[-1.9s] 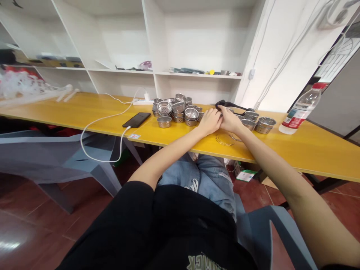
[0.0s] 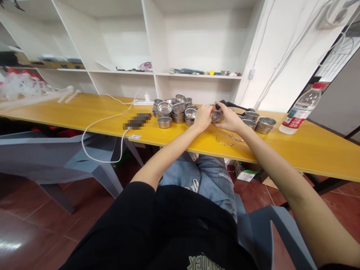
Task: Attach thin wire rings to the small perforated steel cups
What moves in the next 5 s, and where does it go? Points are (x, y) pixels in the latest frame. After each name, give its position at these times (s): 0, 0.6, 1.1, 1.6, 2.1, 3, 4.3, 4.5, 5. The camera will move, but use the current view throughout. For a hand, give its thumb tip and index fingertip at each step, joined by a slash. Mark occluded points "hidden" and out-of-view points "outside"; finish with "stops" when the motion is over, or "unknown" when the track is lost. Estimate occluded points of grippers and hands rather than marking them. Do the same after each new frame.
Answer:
left hand: (210, 113)/(215, 113) (216, 113)/(220, 113) (222, 116)/(221, 112) (221, 120)/(219, 114) (220, 123)/(218, 116) (212, 111)/(214, 112) (220, 111)/(220, 110) (220, 110)/(220, 112) (223, 113)/(220, 112)

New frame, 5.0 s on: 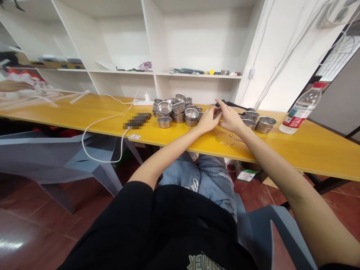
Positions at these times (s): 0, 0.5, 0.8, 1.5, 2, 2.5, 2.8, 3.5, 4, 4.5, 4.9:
small perforated steel cup: (218, 113) (216, 113) (218, 114) (219, 114) (205, 113) stops
small perforated steel cup: hidden hidden hidden hidden hidden (228, 116) (226, 114) (224, 116) (221, 119) (219, 120) (216, 120)
small perforated steel cup: hidden hidden hidden hidden hidden (228, 112) (227, 111) (226, 114) (228, 110) (230, 121) (230, 122)
left hand: (223, 112)/(221, 111) (221, 118)/(220, 112) (219, 120)/(219, 114) (216, 118)/(217, 118) (205, 111)/(206, 114) (215, 115)/(215, 114) (221, 120)/(222, 121) (222, 121)/(224, 115) (223, 122)/(225, 116) (224, 123)/(221, 123) (235, 143)/(229, 140)
right hand: (215, 121)/(215, 98) (216, 122)/(214, 100) (217, 123)/(215, 100) (214, 124)/(217, 102) (220, 115)/(221, 108) (234, 116)/(233, 110) (228, 118)/(225, 112) (219, 119)/(223, 121) (227, 110)/(230, 113) (226, 121)/(233, 124) (228, 115)/(233, 120)

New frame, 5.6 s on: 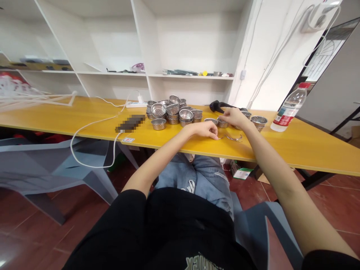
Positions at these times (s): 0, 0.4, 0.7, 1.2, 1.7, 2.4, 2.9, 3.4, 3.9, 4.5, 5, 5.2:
thin wire ring: (220, 139) (223, 136) (226, 135) (226, 133) (225, 129) (222, 122) (215, 116) (215, 112) (217, 112) (216, 113) (220, 115) (219, 115)
left hand: (217, 140)/(214, 139) (217, 135)/(217, 138) (215, 135)/(218, 135) (218, 133)/(221, 132) (217, 131)/(221, 128) (219, 125)/(220, 128) (215, 118)/(214, 120) (213, 113)/(213, 116) (219, 112)/(216, 116) (213, 112)/(212, 115) (215, 115)/(214, 119) (213, 115)/(212, 119)
right hand: (219, 117)/(223, 122) (219, 117)/(222, 120) (219, 116)/(222, 120) (218, 116)/(222, 119) (220, 116)/(222, 120) (220, 116)/(222, 120) (212, 115)/(219, 119) (215, 114)/(216, 114) (217, 111)/(217, 113) (215, 114)/(217, 116) (221, 115)/(224, 118) (224, 117)/(225, 119)

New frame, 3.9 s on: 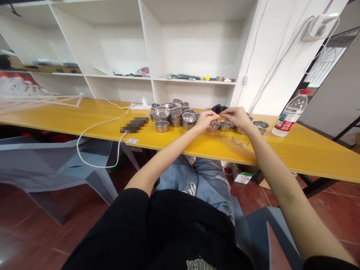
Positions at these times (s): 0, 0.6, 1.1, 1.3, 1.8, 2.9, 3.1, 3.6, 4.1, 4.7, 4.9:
left hand: (220, 116)/(217, 120) (214, 116)/(214, 119) (216, 119)/(215, 122) (215, 119)/(214, 122) (211, 121)/(213, 121) (212, 118)/(213, 119) (217, 120)/(214, 114) (217, 130)/(213, 116) (217, 129)/(213, 118) (218, 132)/(213, 118) (218, 132)/(213, 117)
right hand: (219, 115)/(219, 117) (216, 118)/(218, 119) (223, 119)/(225, 121) (225, 121)/(226, 123) (227, 123)/(225, 124) (218, 119)/(216, 121) (221, 114)/(219, 116) (215, 115)/(219, 115) (213, 116)/(218, 117) stops

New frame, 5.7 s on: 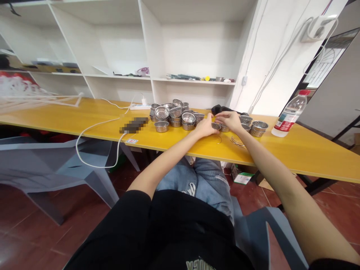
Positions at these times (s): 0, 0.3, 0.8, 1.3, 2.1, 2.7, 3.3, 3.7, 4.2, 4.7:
small perforated steel cup: (216, 127) (216, 127) (216, 126) (216, 127) (215, 119) (215, 118) (214, 117) (213, 117) (213, 118) (216, 121)
left hand: (218, 133)/(213, 118) (218, 133)/(213, 118) (218, 133)/(213, 118) (218, 133)/(213, 119) (221, 125)/(214, 114) (222, 122)/(213, 114) (220, 122)/(212, 113) (218, 123)/(211, 114) (219, 123)/(212, 114) (221, 127)/(213, 116)
right hand: (213, 118)/(215, 117) (213, 118)/(215, 117) (213, 118)/(215, 118) (215, 118)/(214, 118) (221, 115)/(214, 110) (222, 116)/(214, 114) (220, 117)/(212, 115) stops

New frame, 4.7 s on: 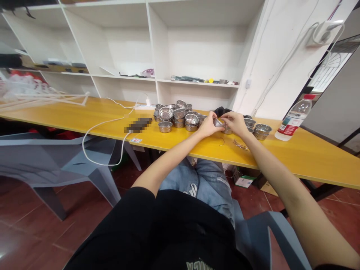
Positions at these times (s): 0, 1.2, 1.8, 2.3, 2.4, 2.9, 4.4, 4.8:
small perforated steel cup: (219, 123) (219, 122) (207, 114) (206, 116) stops
small perforated steel cup: (228, 130) (228, 130) (228, 130) (228, 130) (228, 130) (226, 129) (216, 125) (216, 125)
left hand: (224, 130)/(216, 118) (224, 126)/(219, 118) (212, 113)/(206, 111) (210, 114)/(203, 113) (212, 113)/(207, 112) (222, 131)/(224, 130) (218, 131)/(217, 118) (220, 131)/(217, 118)
right hand: (221, 118)/(219, 119) (221, 118)/(219, 120) (217, 117)/(217, 119) (219, 119)/(217, 122) (222, 118)/(221, 121) (226, 126)/(224, 127) (215, 119)/(217, 123) (220, 112)/(221, 117)

